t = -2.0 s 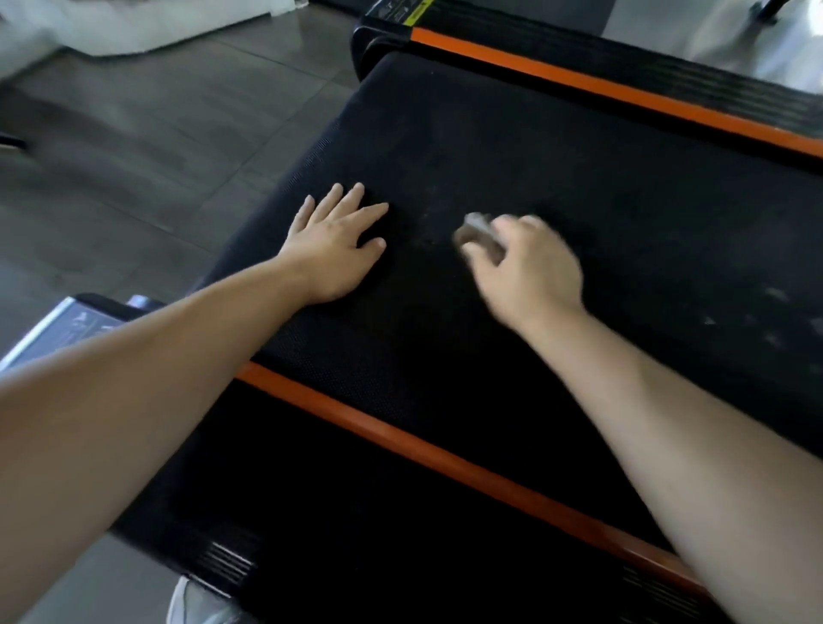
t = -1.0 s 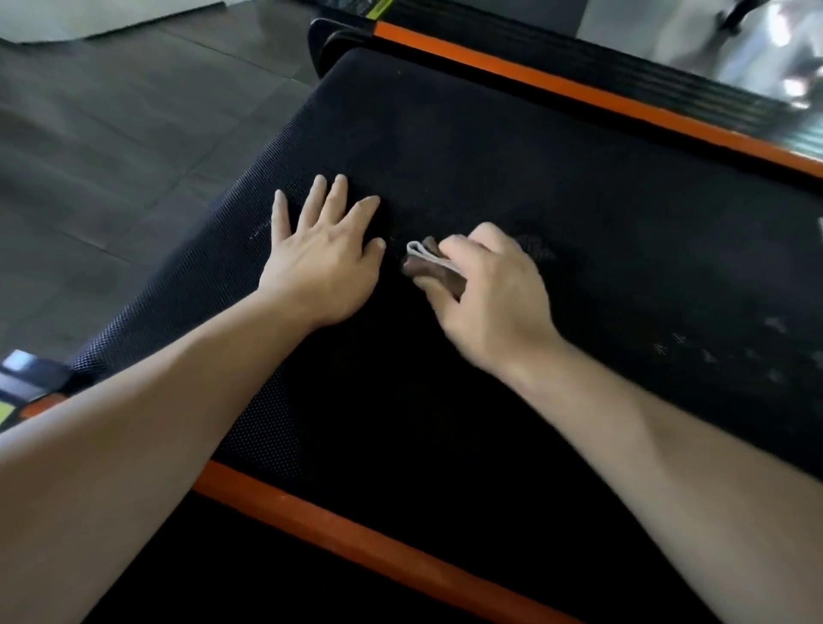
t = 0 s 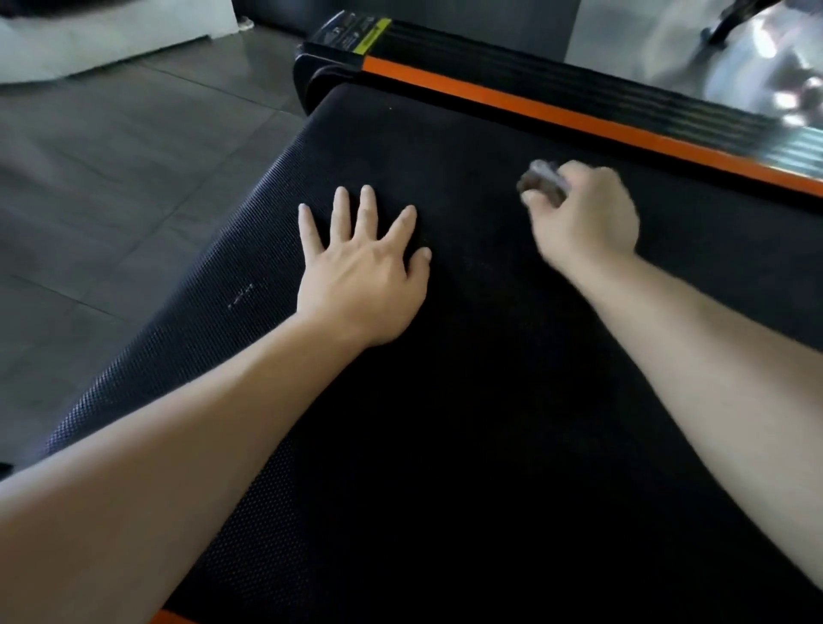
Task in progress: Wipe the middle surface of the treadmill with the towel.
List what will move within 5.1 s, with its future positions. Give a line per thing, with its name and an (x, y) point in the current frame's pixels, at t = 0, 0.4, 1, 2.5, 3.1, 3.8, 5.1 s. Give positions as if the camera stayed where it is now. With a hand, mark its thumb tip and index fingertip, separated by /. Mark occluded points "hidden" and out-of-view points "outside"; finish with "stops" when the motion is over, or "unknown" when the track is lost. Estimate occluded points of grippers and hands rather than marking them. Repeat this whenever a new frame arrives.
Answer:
small folded gray-brown towel: (544, 181) (537, 154) (545, 129) (557, 249) (591, 283) (626, 344) (619, 334)
left hand: (423, 247)/(408, 205) (446, 263)/(438, 214) (447, 264)/(439, 216) (444, 265)/(434, 214) (446, 315)/(446, 268) (447, 321)/(443, 278) (542, 310)/(530, 263)
right hand: (527, 188)/(545, 191) (524, 162)/(540, 166) (534, 137)/(552, 143) (549, 255)/(572, 266) (583, 289)/(605, 291) (598, 351)/(626, 359) (601, 344)/(632, 350)

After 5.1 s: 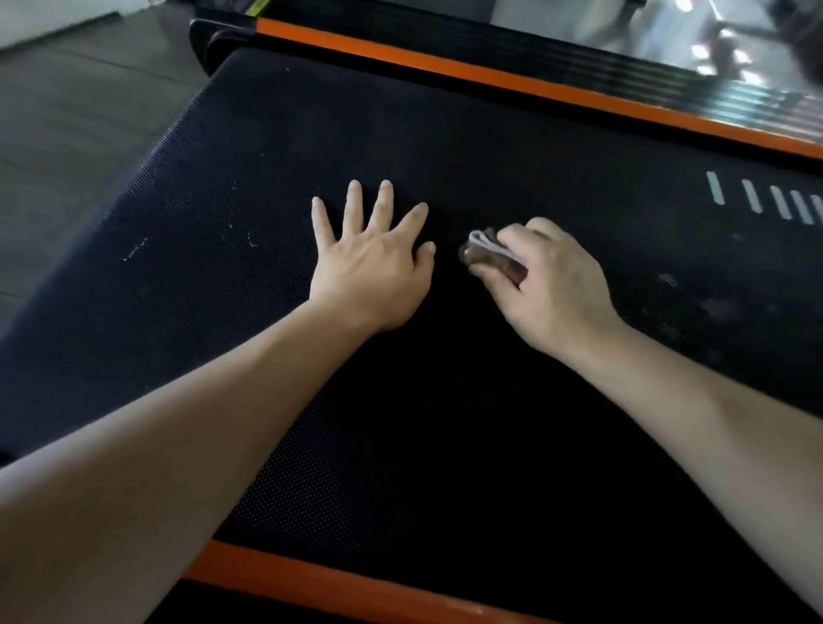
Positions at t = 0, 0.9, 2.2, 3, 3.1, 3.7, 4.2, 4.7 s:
small folded gray-brown towel: (491, 255) (524, 140) (585, 131) (571, 284) (582, 286) (620, 272) (642, 171) (656, 133)
left hand: (427, 242)/(419, 203) (438, 243)/(423, 196) (441, 245)/(426, 195) (454, 334)/(446, 280) (451, 335)/(444, 281) (518, 333)/(494, 279) (588, 305)/(569, 254) (645, 329)/(597, 270)
right hand: (476, 265)/(505, 268) (512, 149)/(531, 155) (568, 143)/(587, 152) (555, 302)/(584, 301) (560, 299)/(592, 305) (610, 283)/(631, 284) (628, 181)/(643, 186) (643, 143)/(654, 142)

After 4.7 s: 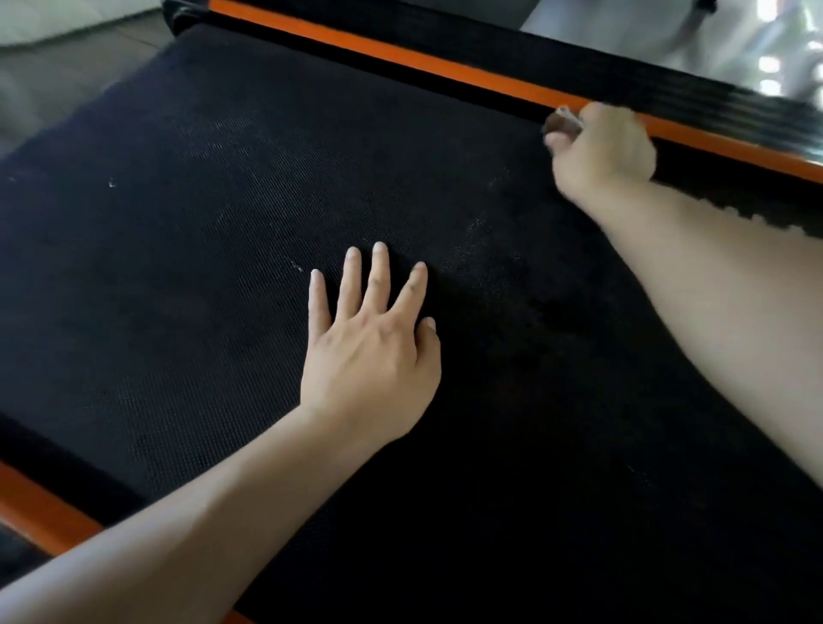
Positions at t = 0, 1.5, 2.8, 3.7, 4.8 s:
small folded gray-brown towel: (562, 125) (558, 253) (442, 235) (556, 227) (641, 183)
left hand: (428, 315)/(418, 252) (380, 373)/(358, 297) (378, 373)/(340, 294) (530, 362)/(517, 299) (544, 345)/(531, 279)
right hand: (543, 134)/(566, 136) (534, 263)/(562, 268) (421, 250)/(450, 244) (534, 239)/(561, 243) (628, 181)/(659, 206)

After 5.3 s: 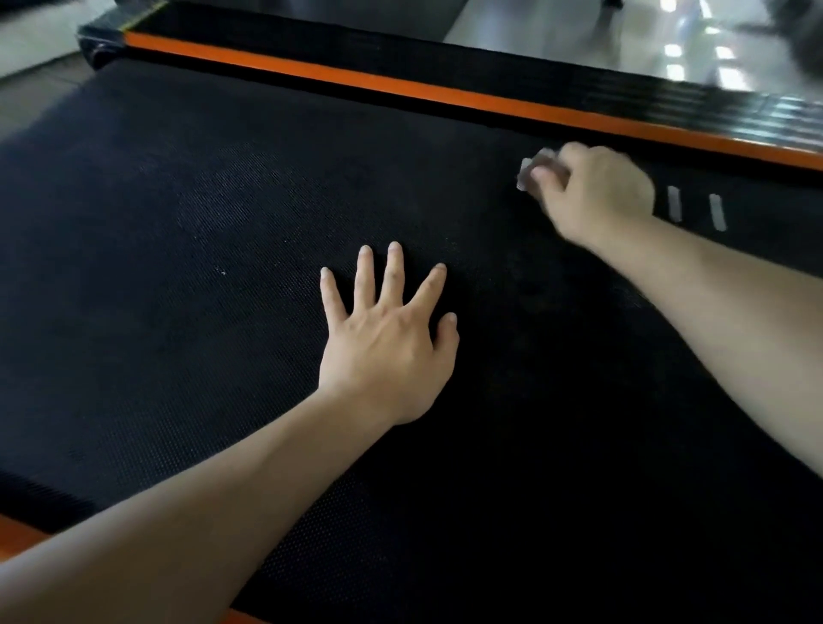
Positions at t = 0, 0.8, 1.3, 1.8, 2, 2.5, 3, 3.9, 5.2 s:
small folded gray-brown towel: (541, 169) (562, 226) (512, 350) (550, 381) (595, 343) (574, 406) (610, 301) (702, 214) (513, 157)
left hand: (451, 312)/(438, 259) (447, 312)/(436, 261) (449, 314)/(436, 263) (467, 353)/(457, 301) (488, 381)/(483, 323) (494, 325)/(492, 283) (512, 321)/(490, 296) (542, 323)/(527, 272) (548, 323)/(531, 269)
right hand: (541, 165)/(561, 175) (548, 223)/(576, 231) (501, 363)/(534, 364) (538, 398)/(568, 389) (585, 352)/(612, 346) (555, 424)/(585, 418) (598, 308)/(625, 309) (680, 223)/(701, 232) (503, 162)/(524, 166)

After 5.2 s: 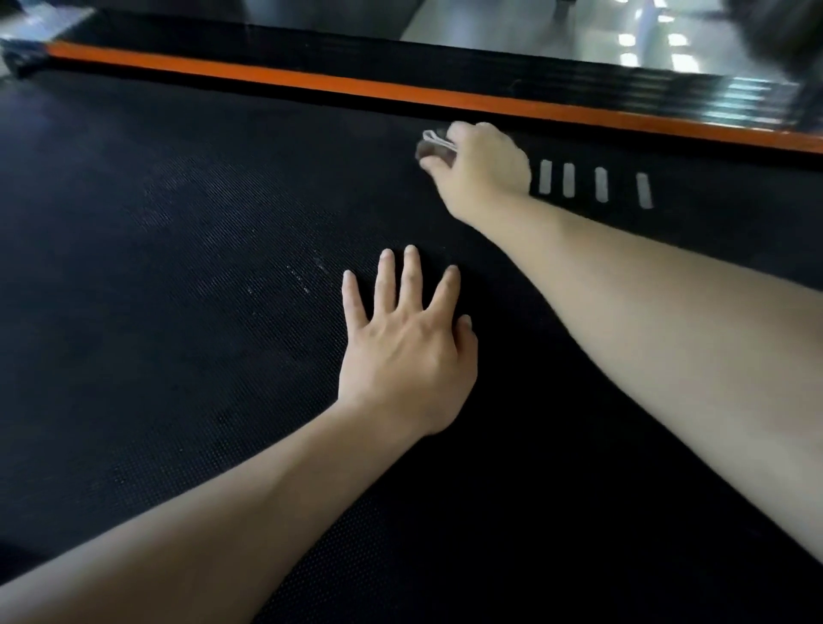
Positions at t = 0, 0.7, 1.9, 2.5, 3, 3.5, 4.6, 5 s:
small folded gray-brown towel: (436, 148) (651, 164) (634, 407) (730, 386) (747, 357) (713, 409) (693, 271) (695, 246)
left hand: (464, 312)/(450, 258) (463, 313)/(451, 260) (499, 345)/(481, 286) (515, 353)/(500, 303) (626, 369)/(607, 310) (626, 369)/(612, 306) (635, 364)/(611, 307) (676, 339)/(641, 279)
right hand: (426, 153)/(449, 157) (635, 170)/(660, 180) (608, 416)/(663, 432) (697, 396)/(748, 412) (733, 366)/(762, 369) (699, 432)/(720, 423) (670, 286)/(704, 289) (668, 262)/(696, 266)

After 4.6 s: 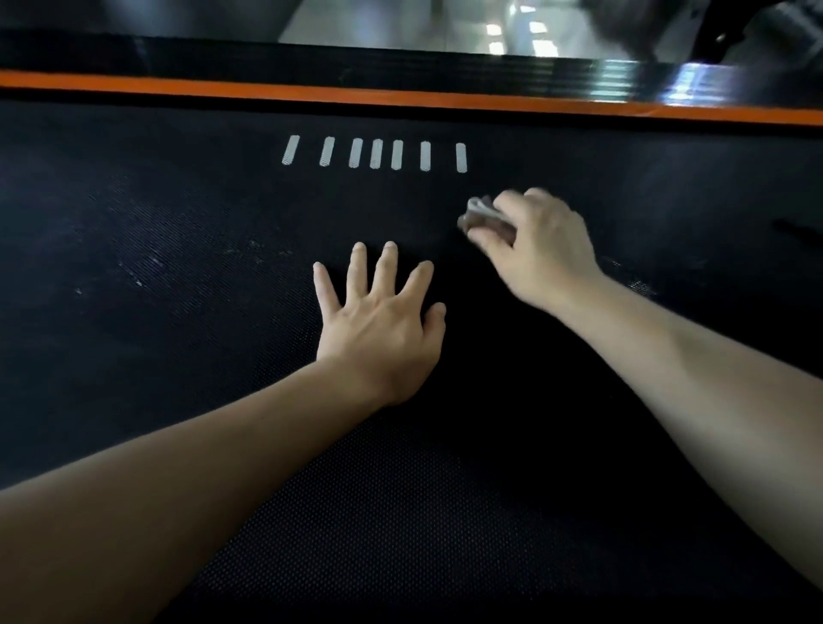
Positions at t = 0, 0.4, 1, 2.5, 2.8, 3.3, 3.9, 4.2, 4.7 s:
small folded gray-brown towel: (486, 219) (490, 198) (505, 126) (560, 173) (588, 186) (558, 315) (661, 326) (668, 353) (745, 338)
left hand: (439, 301)/(426, 258) (473, 276)/(451, 231) (477, 277)/(453, 229) (482, 278)/(462, 230) (479, 279)/(460, 233) (479, 289)/(467, 250) (528, 361)/(506, 303) (536, 362)/(527, 303) (604, 347)/(594, 291)
right hand: (471, 233)/(499, 232) (472, 214)/(497, 215) (493, 133)/(516, 129) (544, 174)/(571, 186) (580, 184)/(602, 190) (547, 327)/(570, 330) (652, 332)/(674, 336) (663, 362)/(688, 370) (734, 341)/(761, 356)

